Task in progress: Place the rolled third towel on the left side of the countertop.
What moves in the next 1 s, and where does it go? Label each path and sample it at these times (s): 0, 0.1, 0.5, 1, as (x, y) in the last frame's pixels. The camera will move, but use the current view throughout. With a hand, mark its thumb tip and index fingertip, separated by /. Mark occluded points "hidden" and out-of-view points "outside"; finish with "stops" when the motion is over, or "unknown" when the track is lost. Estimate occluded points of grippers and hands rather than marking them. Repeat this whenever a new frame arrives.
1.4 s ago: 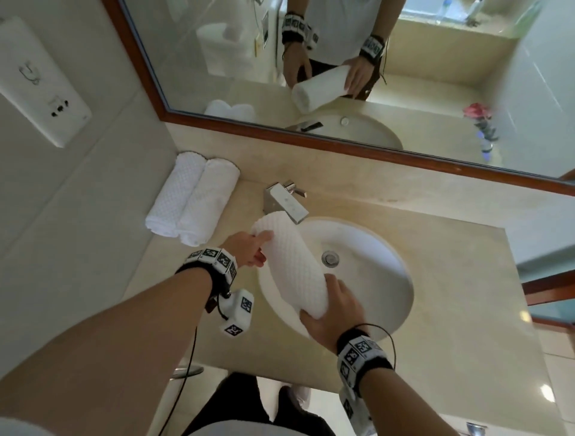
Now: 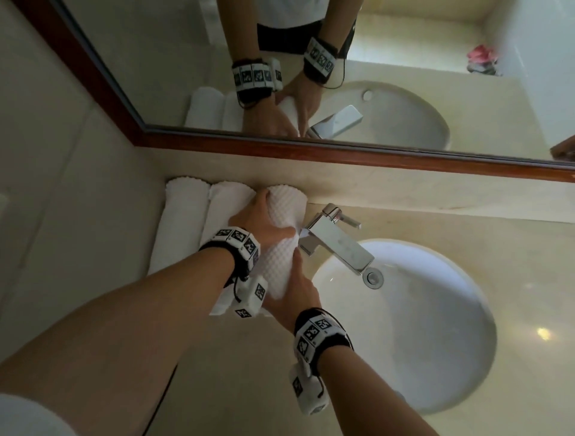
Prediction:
rolled white textured towel: (279, 241) (275, 248) (266, 249) (254, 246)
left hand: (296, 229)/(266, 190) (291, 224)/(273, 187) (290, 240)/(292, 223) (273, 238)/(281, 218)
right hand: (251, 293)/(297, 246) (253, 294)/(294, 245) (263, 269)/(281, 248) (246, 266)/(270, 247)

